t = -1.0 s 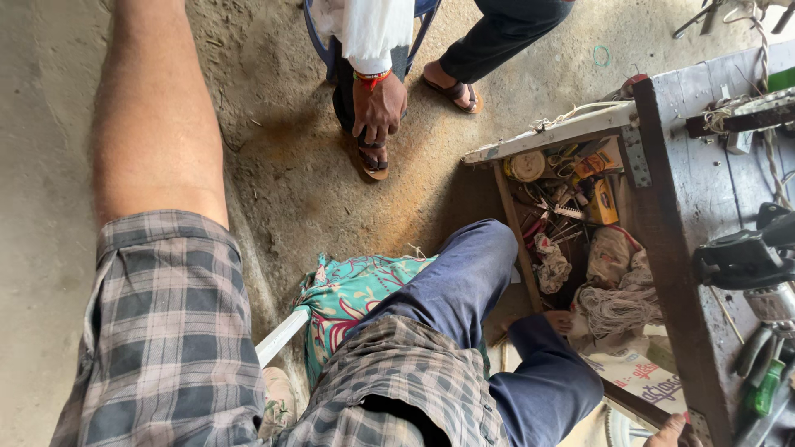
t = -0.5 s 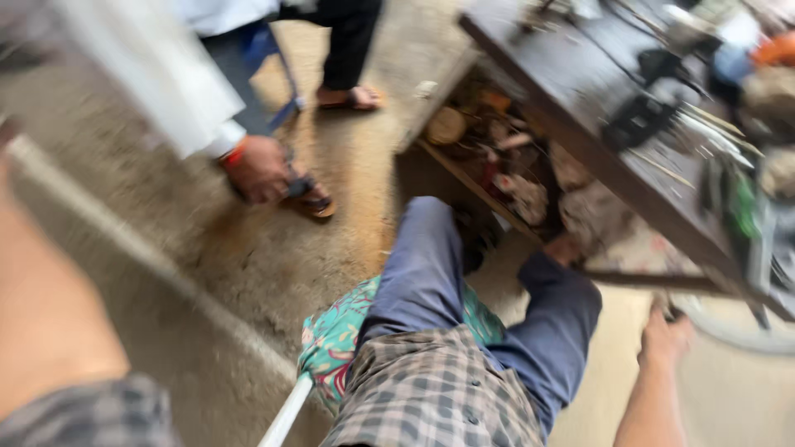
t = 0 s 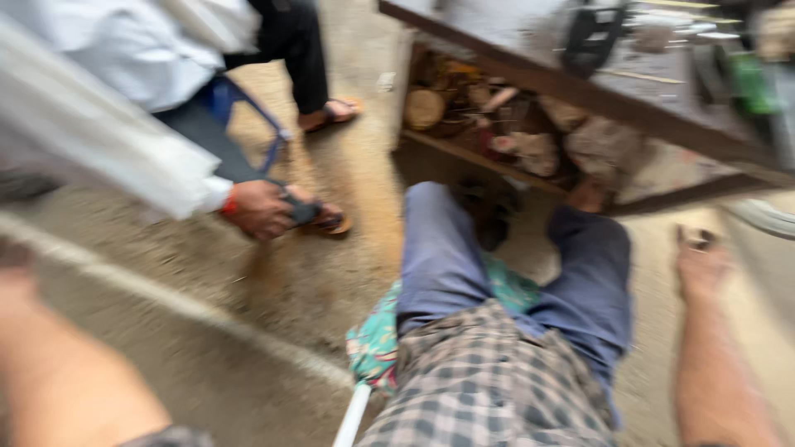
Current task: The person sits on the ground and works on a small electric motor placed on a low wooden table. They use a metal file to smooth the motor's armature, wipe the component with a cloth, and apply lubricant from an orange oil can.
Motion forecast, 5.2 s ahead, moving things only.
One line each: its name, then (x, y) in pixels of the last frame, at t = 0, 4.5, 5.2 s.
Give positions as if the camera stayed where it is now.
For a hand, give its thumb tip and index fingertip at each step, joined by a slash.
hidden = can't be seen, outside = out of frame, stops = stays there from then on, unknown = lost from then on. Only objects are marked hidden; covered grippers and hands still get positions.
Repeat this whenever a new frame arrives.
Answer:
folded dark sandpaper piece: hidden (16, 275) (520, 150)
left hand: outside outside (495, 159)/(506, 136)
right hand: (672, 225)/(696, 233) (697, 199)/(721, 215) (601, 181)/(632, 142)

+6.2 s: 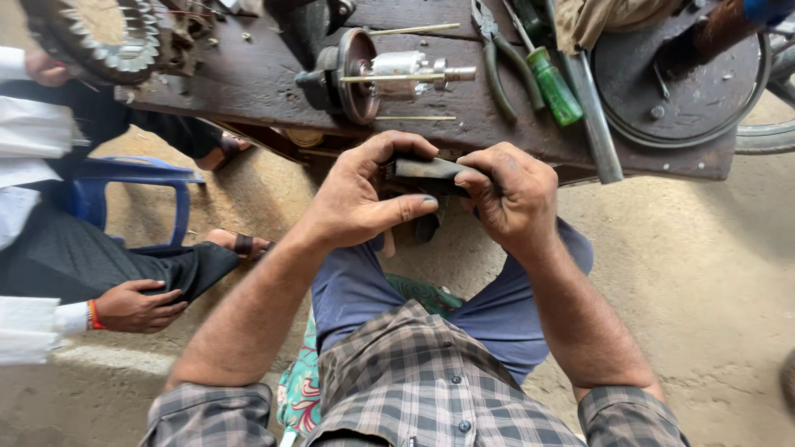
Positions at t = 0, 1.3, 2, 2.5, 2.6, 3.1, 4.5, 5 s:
folded dark sandpaper piece: (435, 174) (487, 72) (439, 82) (455, 81) (449, 78) (458, 88) hidden (436, 61)
motor armature with black end housing and long bolts: (373, 76) (383, 73) (404, 78) (398, 83) (399, 82) (401, 83) (388, 77) (397, 82)
left hand: (425, 201)/(427, 156) (395, 109)/(340, 33) (385, 114)/(397, 18) (395, 155)/(399, 143) (402, 153)/(419, 147) (414, 123)/(427, 125) (408, 143)/(419, 120) (417, 127)/(418, 103)
right hand: (458, 175)/(464, 167) (491, 76)/(484, 60) (465, 114)/(434, 88) (468, 110)/(449, 85) (467, 113)/(443, 84) (450, 123)/(442, 89) (404, 94)/(396, 59) (443, 86)/(438, 62)

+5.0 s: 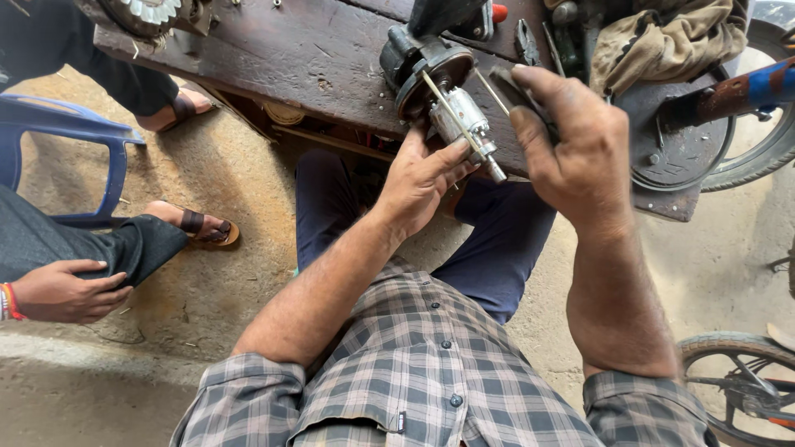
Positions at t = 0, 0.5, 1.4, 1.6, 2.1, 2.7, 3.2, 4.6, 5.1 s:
folded dark sandpaper piece: (513, 87) (498, 128) (470, 117) (468, 119) (465, 104) (469, 122) (462, 83) (477, 123) (459, 80)
motor armature with black end housing and long bolts: (439, 89) (439, 88) (439, 75) (434, 65) stops
left hand: (458, 141)/(452, 113) (469, 145)/(457, 118) (471, 138)/(450, 96) (462, 133)/(441, 86) (464, 135)/(439, 92) (466, 132)/(440, 90) (466, 134)/(431, 82) stops
right hand: (514, 112)/(515, 89) (477, 137)/(468, 117) (480, 139)/(477, 118) (476, 135)/(473, 113) (471, 120)/(468, 98) stops

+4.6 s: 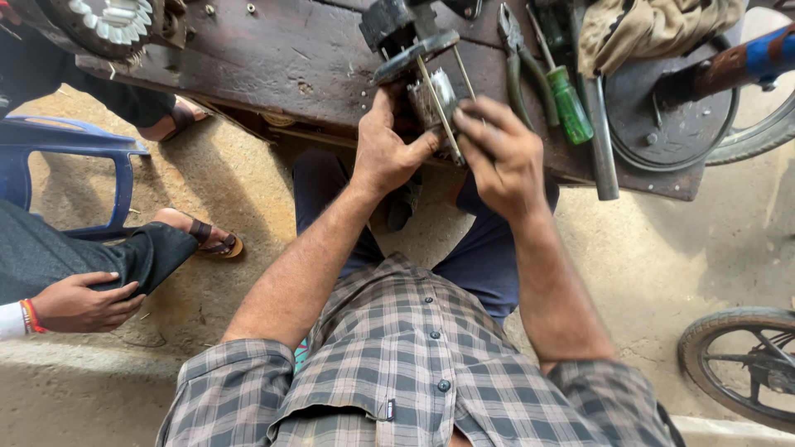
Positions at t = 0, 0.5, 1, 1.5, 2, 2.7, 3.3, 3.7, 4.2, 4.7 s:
folded dark sandpaper piece: (460, 115) (438, 73) (456, 110) (437, 75) (444, 90) (439, 67) (436, 85) (444, 74) (437, 73) (457, 103)

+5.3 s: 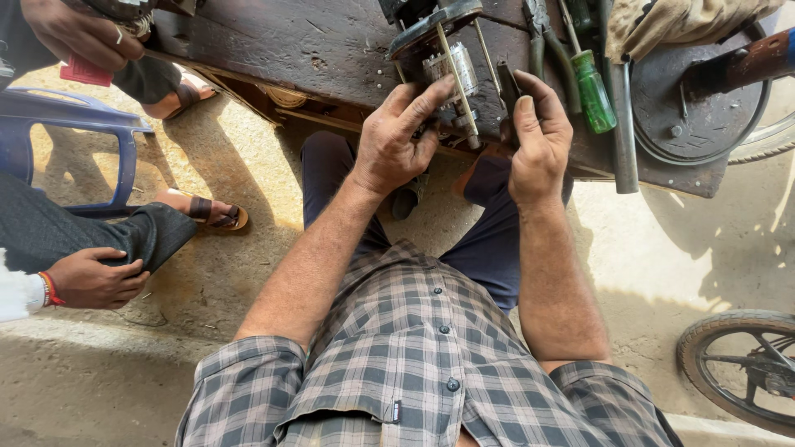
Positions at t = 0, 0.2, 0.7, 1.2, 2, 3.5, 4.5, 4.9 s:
folded dark sandpaper piece: (508, 87) (498, 89) (478, 73) (489, 112) (480, 96) (475, 79) (461, 57) (475, 78)
left hand: (428, 126)/(445, 79) (436, 120)/(419, 60) (457, 114)/(429, 51) (452, 114)/(425, 49) (447, 112)/(423, 49) (458, 100)/(444, 51) (465, 106)/(425, 48) (468, 106)/(426, 47)
right hand: (523, 102)/(514, 80) (505, 109)/(503, 82) (463, 85)/(465, 55) (470, 92)/(467, 65) (469, 95)/(470, 66) (478, 92)/(477, 66) (476, 68)/(472, 48) (473, 88)/(469, 69)

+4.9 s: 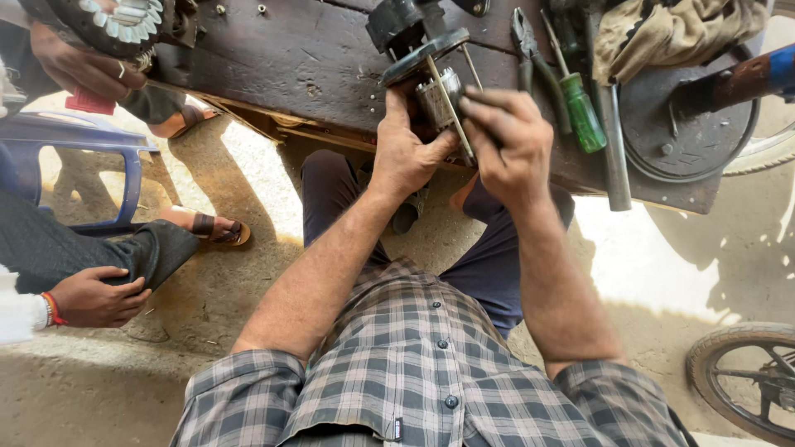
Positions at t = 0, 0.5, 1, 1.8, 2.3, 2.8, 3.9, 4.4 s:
folded dark sandpaper piece: (465, 102) (452, 69) (453, 70) (451, 75) (454, 72) (466, 116) (450, 72) (464, 101)
left hand: (460, 128)/(418, 72) (461, 124)/(417, 70) (467, 123)/(424, 74) (462, 118)/(422, 71) (455, 123)/(425, 71) (444, 123)/(422, 73) stops

